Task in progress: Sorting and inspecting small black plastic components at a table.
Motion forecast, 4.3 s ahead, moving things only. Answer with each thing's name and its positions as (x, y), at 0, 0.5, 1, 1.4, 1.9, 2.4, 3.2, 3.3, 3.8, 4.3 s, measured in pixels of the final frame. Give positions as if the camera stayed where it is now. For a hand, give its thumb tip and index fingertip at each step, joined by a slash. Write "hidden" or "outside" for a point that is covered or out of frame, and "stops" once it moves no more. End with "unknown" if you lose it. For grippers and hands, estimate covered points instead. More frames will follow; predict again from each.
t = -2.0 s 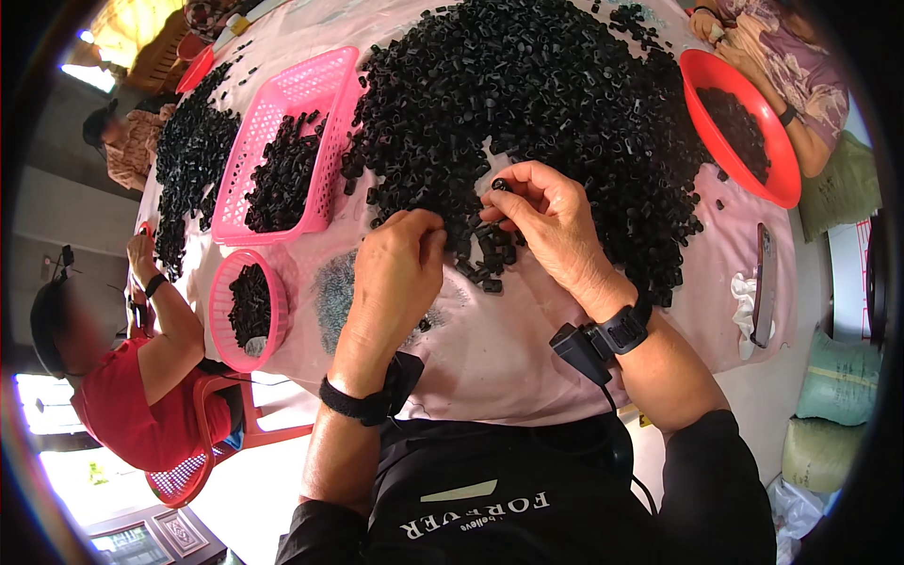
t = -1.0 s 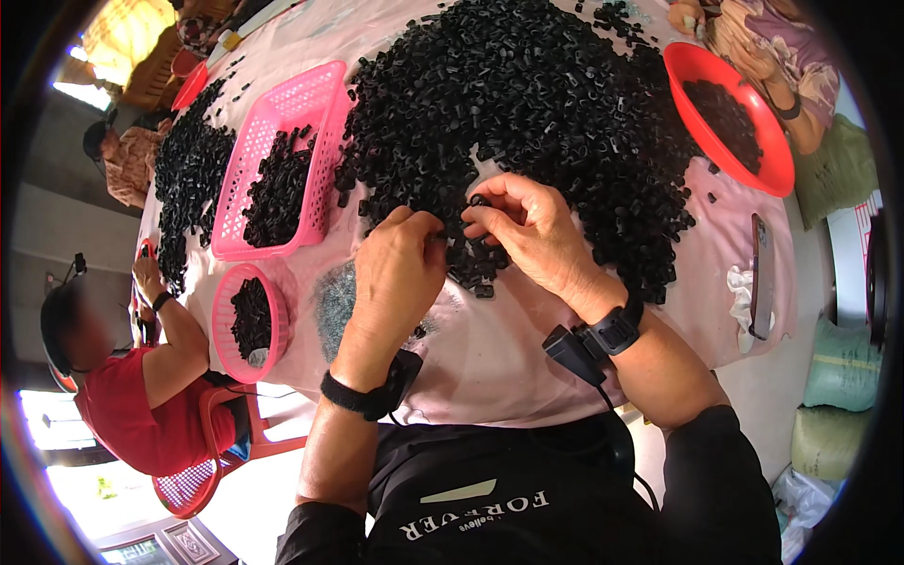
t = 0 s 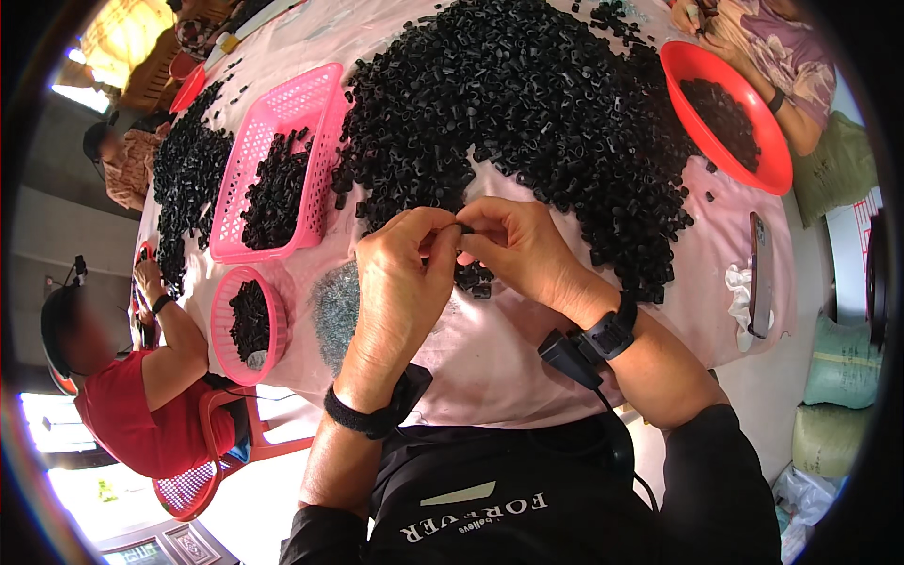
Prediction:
left hand: (449, 231)/(450, 218) (436, 229)/(447, 214) (441, 231)/(454, 209) (464, 246)/(458, 195) (461, 250)/(451, 207) (463, 244)/(458, 211) (451, 252)/(448, 236) (451, 252)/(445, 235) (446, 255)/(448, 238) (447, 228)/(443, 217)
right hand: (458, 244)/(454, 231) (453, 244)/(450, 230) (457, 226)/(449, 234) (463, 225)/(453, 233) (457, 226)/(452, 244) (462, 215)/(454, 238) (488, 180)/(472, 187) (486, 182)/(471, 189) (480, 195)/(467, 200) (464, 220)/(458, 216)

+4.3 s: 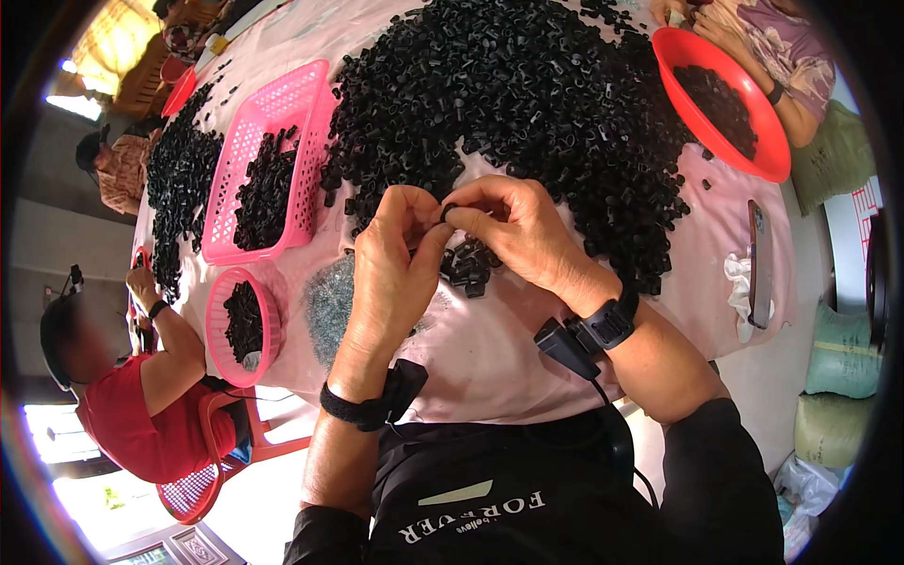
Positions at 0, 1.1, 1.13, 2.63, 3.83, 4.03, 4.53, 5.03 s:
small black plastic clip piece: (448, 212) (451, 213) (453, 211) (439, 243) (445, 226) (439, 237) (441, 234) (446, 232)
small black plastic clip piece: hidden (431, 221) (429, 222) hidden hidden (419, 235) hidden hidden
left hand: (438, 222)/(433, 210) (423, 233)/(415, 226) (420, 234)/(414, 226) (419, 264)/(420, 256) (430, 286)/(431, 272) (416, 247)/(417, 236) (427, 229)/(433, 217) (453, 250)/(445, 205)
right hand: (455, 214)/(448, 209) (449, 219)/(448, 217) (447, 223)/(446, 221) (442, 254)/(438, 250) (443, 236)/(440, 227) (441, 251)/(437, 243) (436, 235)/(431, 240) (446, 226)/(439, 234)

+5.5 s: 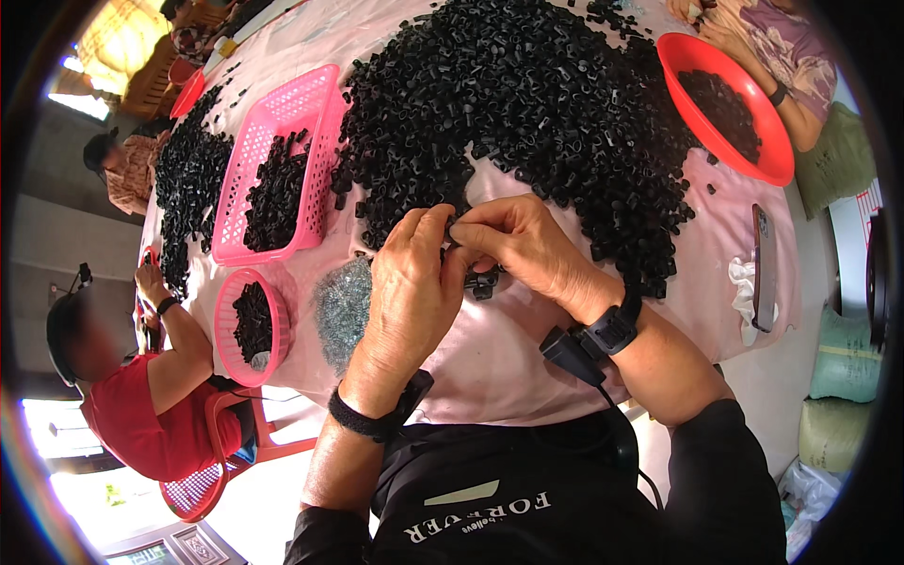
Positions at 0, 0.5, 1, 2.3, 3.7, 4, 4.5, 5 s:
small black plastic clip piece: (451, 230) (387, 201) hidden hidden hidden hidden hidden hidden
small black plastic clip piece: hidden hidden hidden (466, 205) (457, 216) (454, 222) (446, 247) (450, 234)
left hand: (455, 251)/(450, 209) (400, 206)/(385, 192) (352, 204)/(337, 183) (447, 266)/(454, 250) (425, 331)/(426, 314) (435, 330)/(434, 318) (412, 281)/(414, 272) (424, 295)/(428, 282)
right hand: (453, 233)/(449, 244) (478, 187)/(468, 206) (489, 213)/(470, 207) (477, 214)/(472, 201) (455, 228)/(450, 227) (452, 233)/(447, 232) (448, 258)/(440, 249) (451, 246)/(446, 239)

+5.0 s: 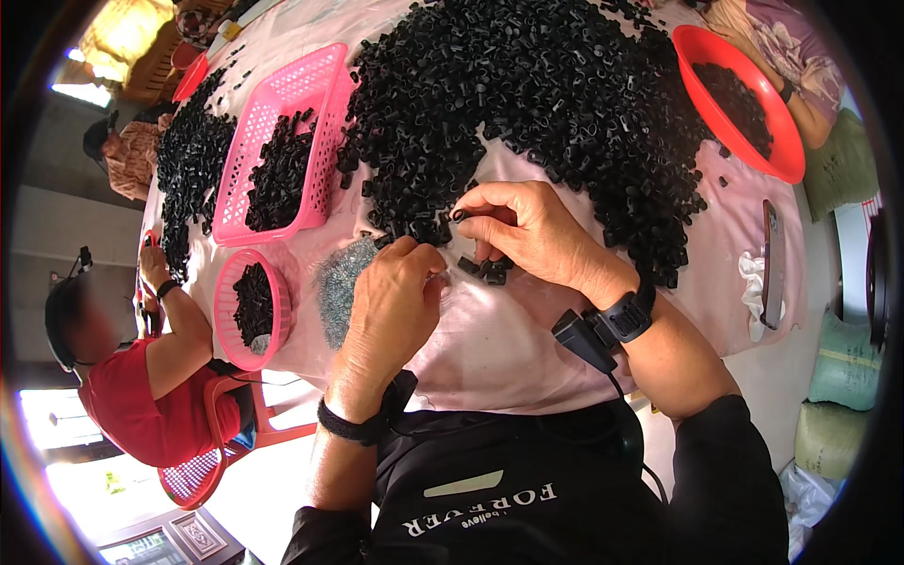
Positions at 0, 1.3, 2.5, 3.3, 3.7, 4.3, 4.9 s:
small black plastic clip piece: (460, 215) (456, 230) (471, 195) (463, 212) (462, 214) (460, 213) (462, 204)
left hand: (431, 277)/(435, 264) (435, 230)/(444, 218) (471, 226)/(460, 218) (444, 214)/(449, 205) (441, 211)/(455, 200) (443, 201)/(446, 184) (459, 220)/(453, 187)
right hand: (460, 228)/(455, 220) (459, 240)/(456, 242) (466, 205)/(464, 206) (460, 221)/(457, 221) (461, 223)/(460, 225) (461, 217)/(450, 220) (470, 200)/(458, 213)

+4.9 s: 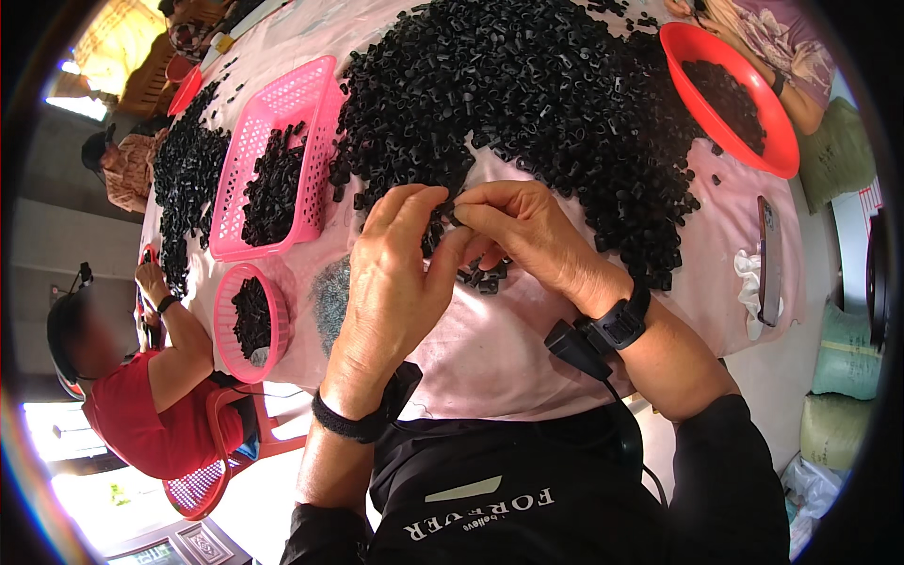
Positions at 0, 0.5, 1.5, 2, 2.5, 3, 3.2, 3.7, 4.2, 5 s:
small black plastic clip piece: hidden hidden hidden hidden hidden hidden (459, 275) (459, 275) (460, 279) (443, 251)
left hand: (448, 231)/(441, 198) (460, 243)/(447, 211) (462, 236)/(449, 216) (459, 239)/(452, 212) (462, 241)/(449, 216) (451, 220)/(433, 201) (290, 181)/(268, 165) (416, 253)/(416, 238) (454, 290)/(461, 268) (443, 264)/(440, 249)
right hand: (458, 210)/(448, 224) (449, 217)/(443, 237) (456, 210)/(450, 232) (459, 209)/(452, 235) (457, 212)/(448, 239) (471, 180)/(458, 211) (511, 144)/(490, 159) (478, 206)/(467, 202) (473, 214)/(453, 200) (460, 217)/(455, 210)

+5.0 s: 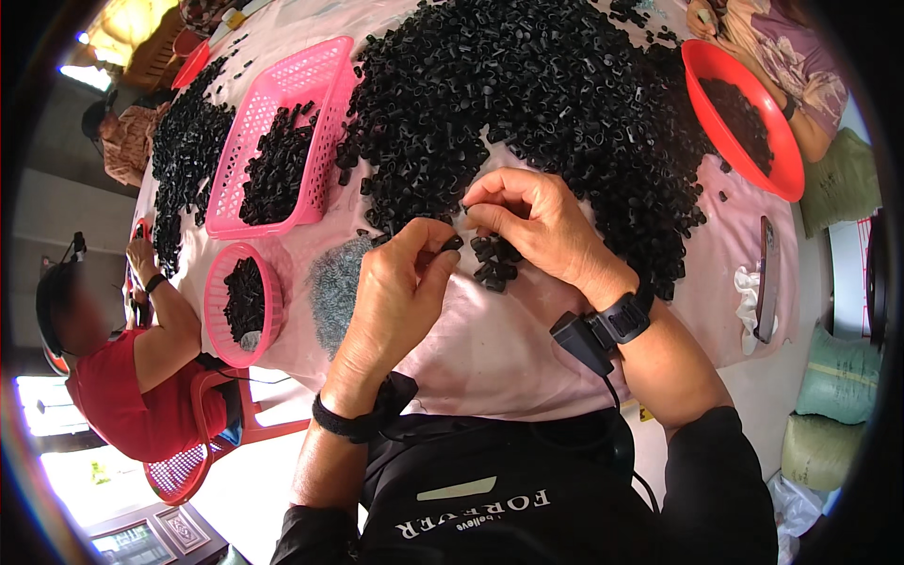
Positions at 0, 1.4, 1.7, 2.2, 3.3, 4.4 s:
small black plastic clip piece: (465, 206) (458, 227) (464, 208) (459, 218) (477, 198) (460, 211)
left hand: (450, 256)/(447, 242) (423, 261)/(423, 251) (431, 313)/(427, 301) (430, 263)/(426, 254) (472, 239)/(469, 227) (445, 218)/(448, 209)
right hand: (471, 211)/(466, 203) (458, 240)/(450, 237) (465, 219)/(454, 215) (461, 233)/(454, 226) (473, 204)/(464, 204) (458, 224)/(453, 232)

